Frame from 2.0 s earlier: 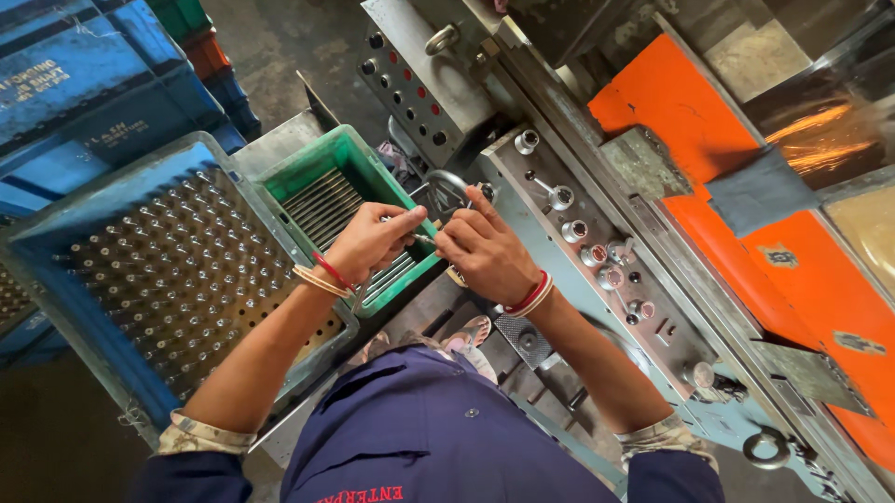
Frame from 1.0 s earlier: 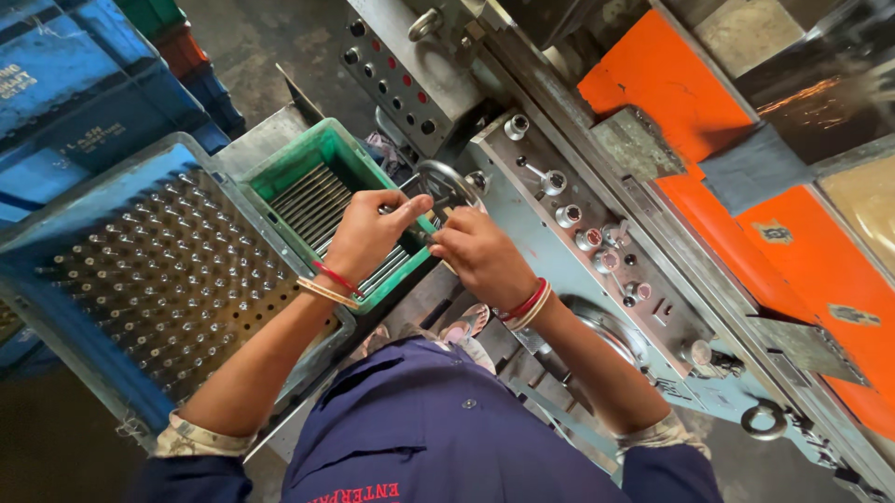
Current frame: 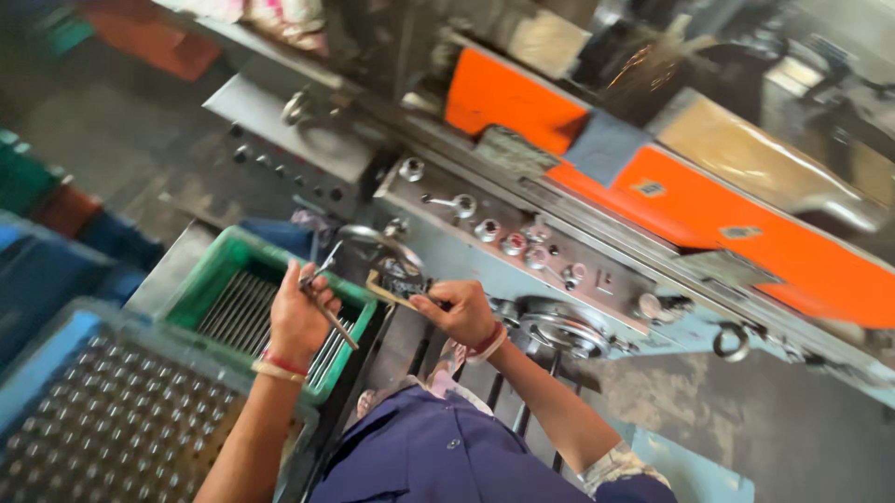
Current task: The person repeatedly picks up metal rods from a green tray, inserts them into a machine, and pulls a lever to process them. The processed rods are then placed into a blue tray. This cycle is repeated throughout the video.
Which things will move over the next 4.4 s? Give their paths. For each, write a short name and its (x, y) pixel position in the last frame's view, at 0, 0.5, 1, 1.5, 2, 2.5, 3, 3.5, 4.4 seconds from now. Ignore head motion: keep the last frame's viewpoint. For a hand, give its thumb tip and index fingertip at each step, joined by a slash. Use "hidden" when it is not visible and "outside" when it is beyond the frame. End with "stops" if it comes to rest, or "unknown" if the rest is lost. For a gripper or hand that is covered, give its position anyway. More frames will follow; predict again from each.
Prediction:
steel rod: (330, 316) (477, 224) (643, 79) (608, 140) (607, 140) (650, 129) (660, 106) (646, 114) (656, 107)
long dark machine lever: hidden outside outside (893, 189) (894, 187) outside (893, 189) (893, 193) (884, 191)
small metal rod clamp: (310, 281) (473, 183) hidden hidden hidden hidden hidden hidden hidden
left hand: (297, 262)/(310, 272) (478, 163)/(483, 163) (664, 7)/(665, 8) (642, 90)/(640, 89) (642, 102)/(641, 103) (680, 63)/(676, 67) (664, 33)/(662, 44) (654, 43)/(656, 52) (637, 49)/(646, 58)
right hand: (414, 302)/(444, 311) (572, 265)/(589, 272) outside outside outside outside outside outside outside

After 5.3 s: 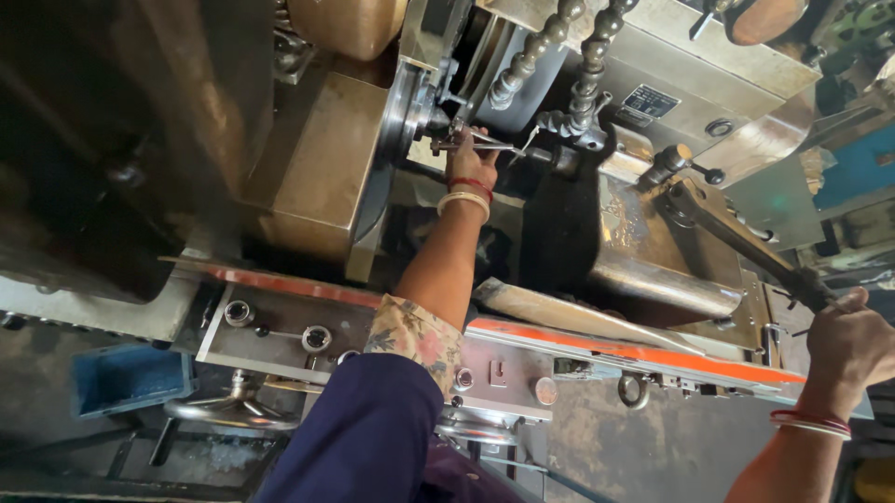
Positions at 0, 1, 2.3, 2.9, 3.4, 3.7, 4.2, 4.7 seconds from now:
steel rod: (461, 147) (495, 218) hidden outside outside outside hidden hidden
long dark machine lever: (755, 247) (726, 246) hidden hidden hidden hidden hidden hidden
small metal rod clamp: hidden (484, 159) outside outside outside outside outside outside
left hand: (465, 116)/(462, 110) (524, 176)/(528, 155) outside outside outside outside outside outside
right hand: (861, 299)/(846, 329) (519, 393)/(537, 387) outside outside outside outside outside outside

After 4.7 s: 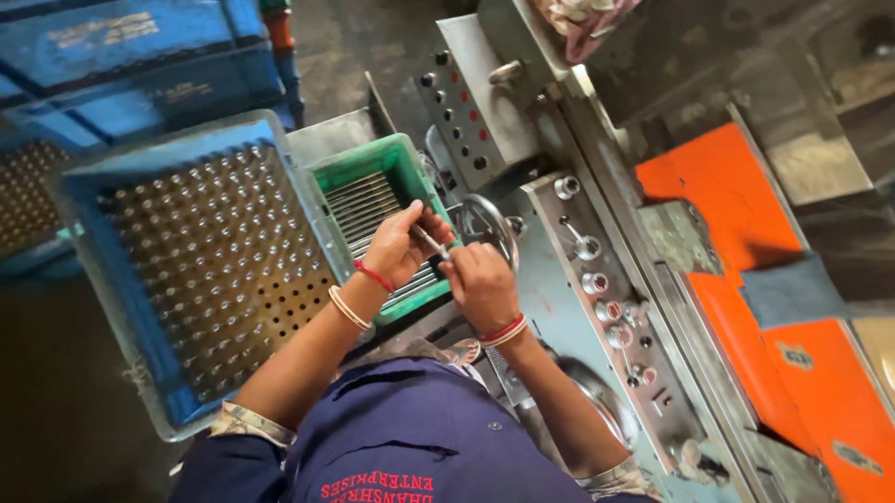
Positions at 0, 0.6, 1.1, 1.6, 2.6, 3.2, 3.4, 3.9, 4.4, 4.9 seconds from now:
steel rod: (431, 242) (392, 275) (440, 253) (408, 229) (880, 207) (802, 279) hidden hidden hidden hidden
small metal rod clamp: (417, 226) (421, 219) (427, 214) (410, 192) hidden hidden hidden hidden hidden hidden
left hand: (414, 203)/(425, 216) (456, 213)/(443, 236) (460, 208)/(446, 235) (405, 174)/(410, 181) outside (870, 260)/(863, 263) (854, 274)/(848, 276) (856, 290)/(845, 291) stops
right hand: (441, 265)/(452, 257) (474, 265)/(475, 256) (453, 261)/(469, 284) (535, 294)/(536, 324) outside outside outside outside outside outside

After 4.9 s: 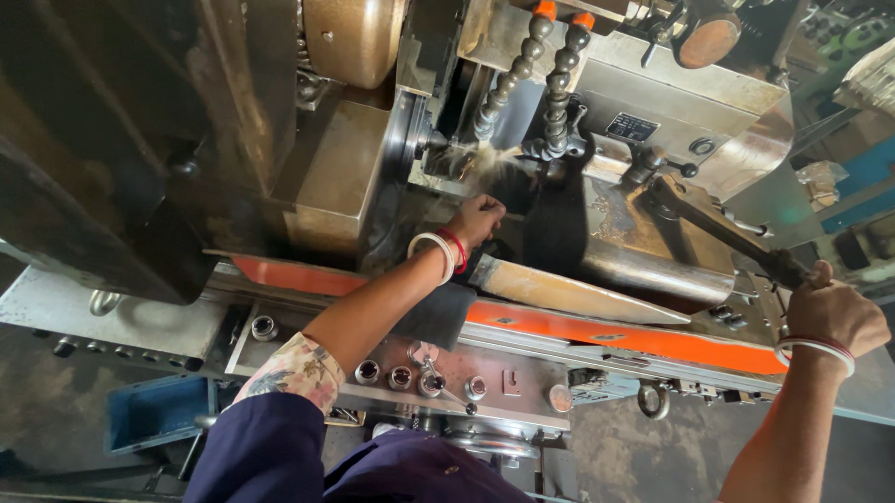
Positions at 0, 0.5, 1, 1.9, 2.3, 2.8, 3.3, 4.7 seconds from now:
steel rod: hidden (492, 154) (492, 154) (493, 149) (491, 149) (496, 188) (483, 194) (476, 192)
long dark machine lever: (729, 233) (730, 232) (732, 237) (732, 238) (735, 239) (734, 241) (742, 238) (702, 226)
small metal rod clamp: hidden hidden (458, 150) (461, 151) (463, 151) (460, 161) (456, 170) (468, 154)
left hand: (504, 207)/(504, 210) (508, 180)/(505, 180) (492, 133)/(494, 142) (480, 137)/(488, 146) (467, 135)/(482, 145) (466, 154)/(472, 152) (473, 161)/(474, 162) (508, 160)/(506, 142)
right hand: (826, 273)/(824, 312) (825, 273)/(825, 312) (831, 279)/(824, 313) (836, 285)/(830, 317) (839, 289)/(834, 320) (830, 292)/(825, 328) (843, 276)/(841, 303) (580, 364)/(577, 350)

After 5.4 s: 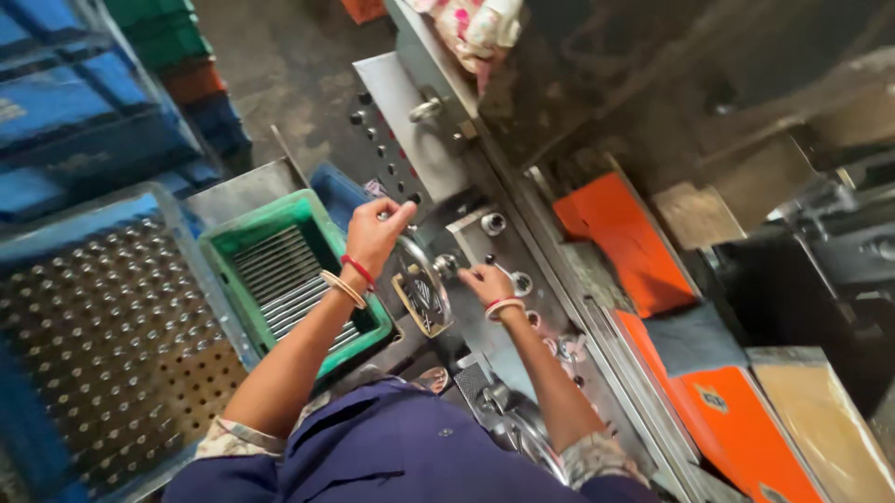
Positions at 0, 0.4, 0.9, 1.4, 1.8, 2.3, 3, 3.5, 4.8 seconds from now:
steel rod: (538, 277) (379, 260) (331, 262) (274, 279) (281, 286) hidden hidden hidden hidden
steel rod: hidden hidden hidden hidden hidden (228, 319) (342, 320) (302, 353) (276, 299)
small metal rod clamp: (385, 215) (355, 232) (302, 247) (138, 293) (166, 303) (202, 318) (340, 287) (331, 306) (277, 285)
left hand: (412, 206)/(403, 219) (376, 212)/(370, 231) (325, 238)/(319, 259) (161, 281)/(159, 293) (205, 346)/(209, 351) (189, 300)/(199, 323) (333, 273)/(350, 275) (362, 301)/(361, 310) (276, 264)/(283, 269)
right hand: (460, 266)/(468, 262) (402, 232)/(394, 256) (335, 264)/(344, 270) (289, 278)/(284, 271) (283, 287)/(278, 280) (249, 340)/(253, 329) (346, 356)/(358, 351) (380, 361)/(380, 353) (487, 439)/(490, 463)

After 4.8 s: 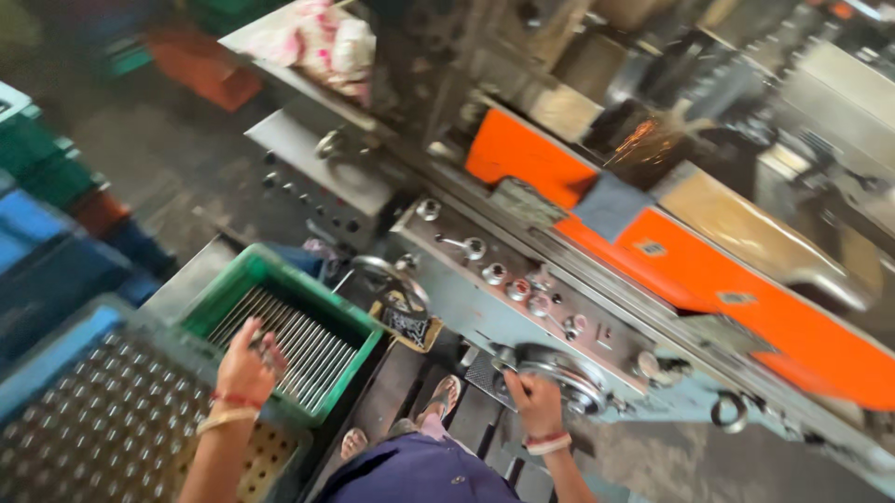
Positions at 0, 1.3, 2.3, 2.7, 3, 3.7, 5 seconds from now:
steel rod: (266, 352) (623, 180) (613, 202) hidden hidden hidden (651, 183)
left hand: (252, 320)/(261, 322) (653, 126)/(652, 125) (653, 157)/(650, 161) (654, 160)/(651, 163) (655, 163)/(651, 166) (672, 135)/(669, 140) (668, 116)/(669, 127)
right hand: (505, 375)/(518, 396) outside outside outside outside outside outside

